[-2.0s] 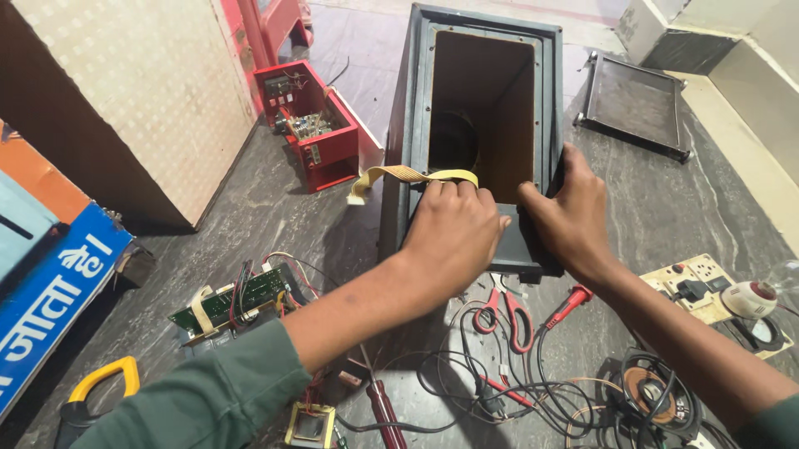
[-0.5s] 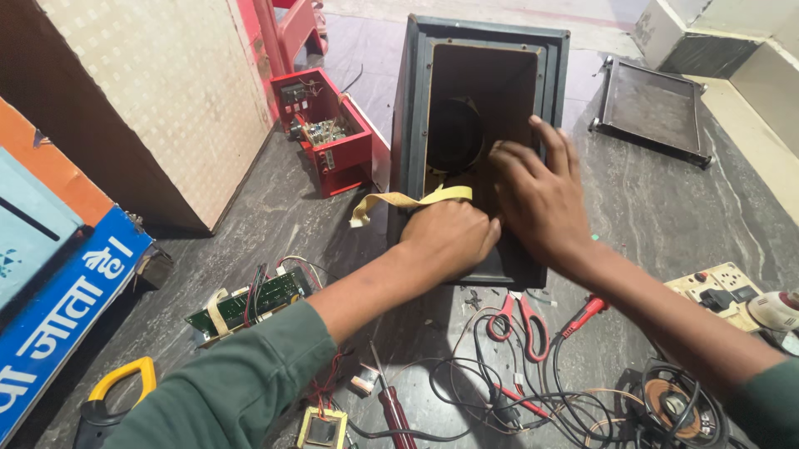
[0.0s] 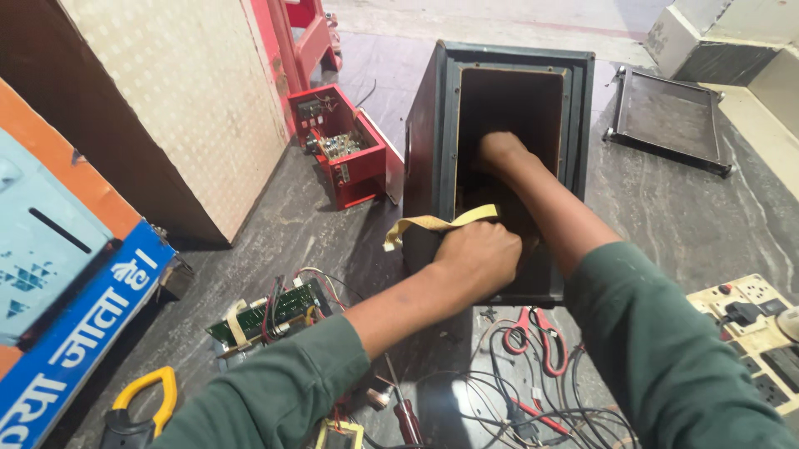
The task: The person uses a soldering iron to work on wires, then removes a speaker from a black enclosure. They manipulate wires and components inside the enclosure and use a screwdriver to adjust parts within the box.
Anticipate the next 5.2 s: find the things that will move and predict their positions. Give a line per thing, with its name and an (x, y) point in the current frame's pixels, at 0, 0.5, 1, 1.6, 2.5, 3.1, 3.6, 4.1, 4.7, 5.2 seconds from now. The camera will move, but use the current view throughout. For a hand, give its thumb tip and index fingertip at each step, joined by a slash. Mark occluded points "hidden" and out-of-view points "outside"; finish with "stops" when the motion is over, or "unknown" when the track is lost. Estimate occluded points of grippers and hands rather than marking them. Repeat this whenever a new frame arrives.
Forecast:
black speaker enclosure: (499, 168) (497, 161) (503, 182) (493, 158) (505, 199) (485, 194) (485, 169) (483, 172) (482, 172) (471, 184)
round speaker driver with yellow frame: hidden hidden hidden hidden hidden hidden (492, 207) (507, 395) (457, 369) (454, 365)
left hand: (510, 257)/(498, 261) (526, 236)/(496, 254) (496, 267)/(491, 270) (514, 235)/(505, 244) (527, 284)/(488, 285) (486, 282)/(459, 271) (495, 262)/(487, 247) (489, 253)/(459, 247) (488, 254)/(458, 247) (477, 278)/(458, 274)
right hand: (466, 160)/(461, 133) (460, 145)/(468, 132) (456, 141)/(461, 126) (497, 123)/(499, 112) (487, 187)/(491, 181) (479, 184)/(477, 183) (528, 210)/(522, 169) (512, 360)/(489, 343) (482, 371)/(485, 354) (558, 326)/(553, 317)

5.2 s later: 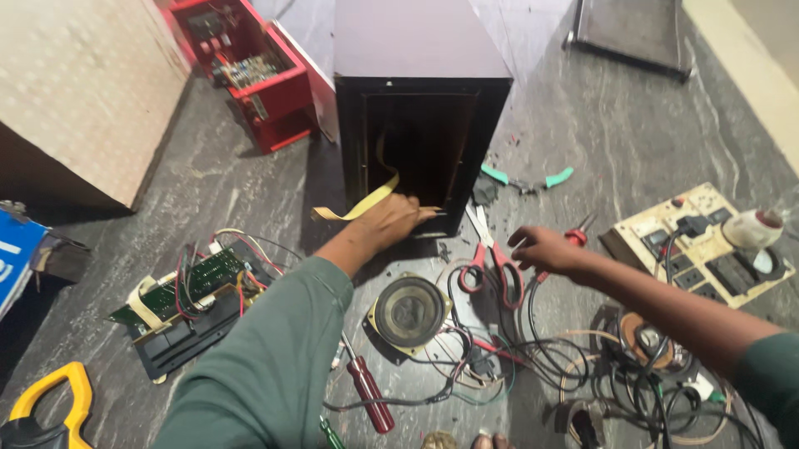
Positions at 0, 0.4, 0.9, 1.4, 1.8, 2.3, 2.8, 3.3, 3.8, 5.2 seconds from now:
black speaker enclosure: (412, 110) (406, 141) (403, 124) stops
round speaker driver with yellow frame: (408, 314) (408, 314) (408, 314) (409, 306) (413, 298) (382, 257) (382, 276) stops
tangled black power cord and wires: (474, 362) (474, 362) (474, 362) (483, 368) (486, 364) (480, 369) (480, 363) (481, 362) (472, 364) (460, 338)
left hand: (430, 217)/(411, 214) (420, 232)/(407, 212) (409, 263)/(418, 244) (424, 352)/(401, 262) (429, 334)/(400, 256) (392, 288)/(368, 215) (377, 311)/(380, 237) (412, 319)/(421, 279) (448, 336)/(460, 324) (440, 321)/(430, 306)
right hand: (515, 257)/(511, 247) (518, 268)/(510, 257) (534, 299)/(513, 286) (546, 378)/(518, 367) (532, 356)/(521, 348) (530, 354)/(523, 349) (557, 380)/(543, 370) (539, 366)/(529, 360) (509, 351)/(495, 346) (469, 298)/(477, 298)

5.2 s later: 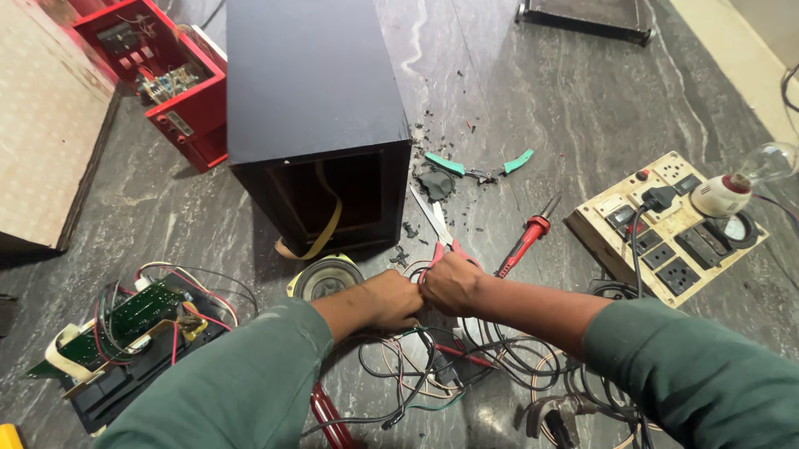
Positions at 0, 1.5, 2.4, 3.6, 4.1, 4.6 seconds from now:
black speaker enclosure: (321, 127) (321, 127) (321, 127) (321, 127) (321, 127) (356, 103)
red-handled screwdriver: (327, 417) (327, 417) (327, 417) (331, 407) (357, 306) (364, 227)
tangled black power cord and wires: (422, 347) (403, 352) (424, 360) (413, 377) (414, 370) (414, 370)
left hand: (412, 324)/(402, 309) (372, 306)/(374, 297) (368, 349)/(356, 334) (319, 379)/(322, 375) (362, 295)/(365, 288) (370, 189)/(372, 206)
right hand: (441, 296)/(450, 295) (404, 321)/(422, 316) (524, 329)/(544, 316) (343, 378)/(349, 370) (378, 263)/(372, 260) (376, 236)/(388, 212)

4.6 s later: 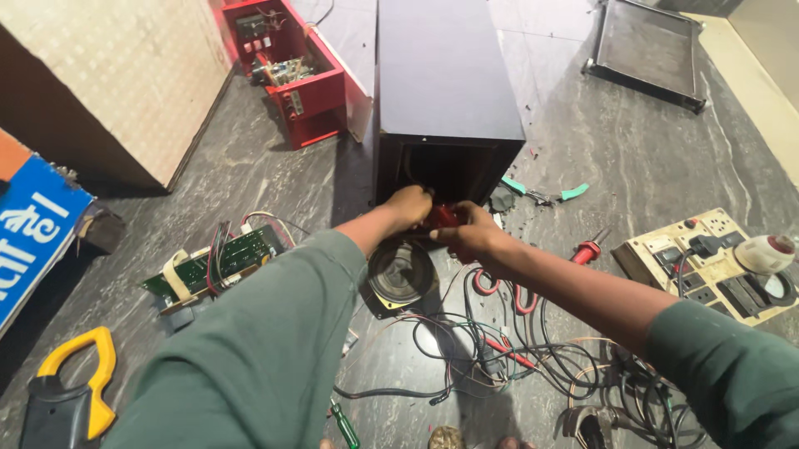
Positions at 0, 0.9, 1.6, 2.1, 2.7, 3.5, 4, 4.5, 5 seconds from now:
black speaker enclosure: (442, 115) (452, 106) (451, 90) stops
red-handled screwdriver: (443, 217) (463, 186) (461, 129) (465, 124) (463, 128) hidden hidden hidden hidden
left hand: (432, 194)/(428, 210) (412, 214)/(403, 207) (413, 149)/(399, 145) (414, 151)/(402, 145) (411, 152)/(401, 145) (413, 152)/(404, 142) (418, 147)/(410, 141) (425, 157)/(415, 153) (426, 153)/(419, 151)
right hand: (437, 233)/(449, 215) (459, 174)/(463, 182) (454, 137)/(465, 127) (459, 133)/(474, 118) (459, 135)/(471, 118) (461, 111)/(459, 132) (463, 104)/(475, 112) (474, 126)/(483, 116) (467, 123)/(473, 119)

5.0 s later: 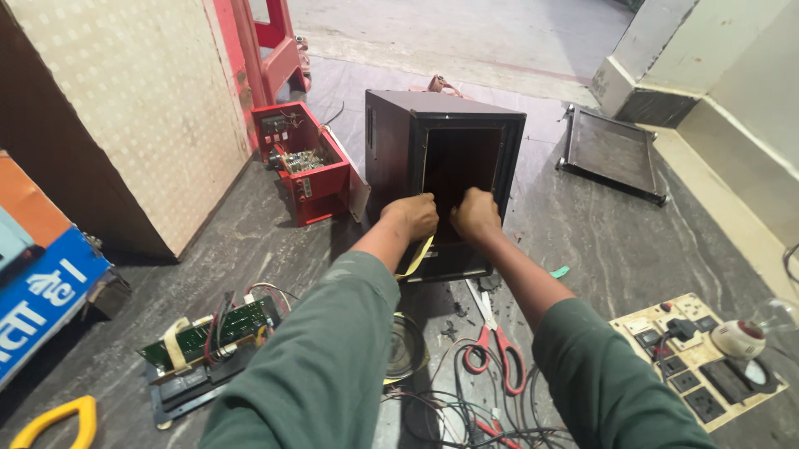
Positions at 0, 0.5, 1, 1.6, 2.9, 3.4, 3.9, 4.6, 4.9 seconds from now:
black speaker enclosure: (442, 182) (442, 181) (441, 178) (435, 180) (442, 206) (428, 217) (426, 217) (429, 216) (423, 199)
left hand: (419, 234)/(413, 231) (417, 231)/(410, 230) (416, 230)/(409, 228) (411, 234)/(403, 233) (381, 268)/(382, 265) (402, 313)/(406, 302) (435, 297)/(426, 295) (427, 282)/(419, 285) (433, 268)/(428, 269)
right hand: (456, 209)/(462, 206) (445, 206)/(454, 203) (444, 205)/(447, 204) (455, 211)/(452, 210) (436, 239)/(444, 241) (425, 271)/(426, 269) (415, 283)/(416, 283) (434, 270)/(435, 279) (447, 272)/(438, 276)

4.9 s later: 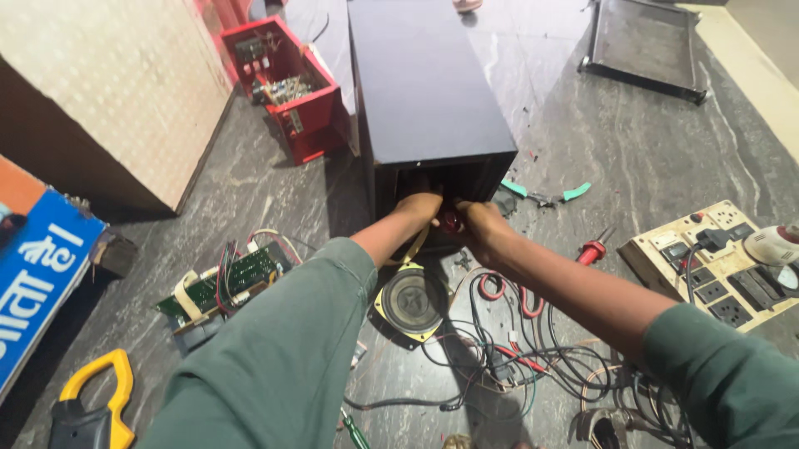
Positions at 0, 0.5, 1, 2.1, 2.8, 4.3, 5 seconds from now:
red-handled screwdriver: (449, 220) (431, 207) hidden hidden hidden hidden (447, 234)
left hand: (442, 197)/(438, 199) (448, 132)/(432, 120) unknown
right hand: (458, 200)/(448, 206) (433, 179)/(427, 201) (435, 210)/(432, 228) (437, 219)/(436, 225) (424, 222)/(431, 232) (441, 219)/(456, 218) (454, 220)/(448, 221)

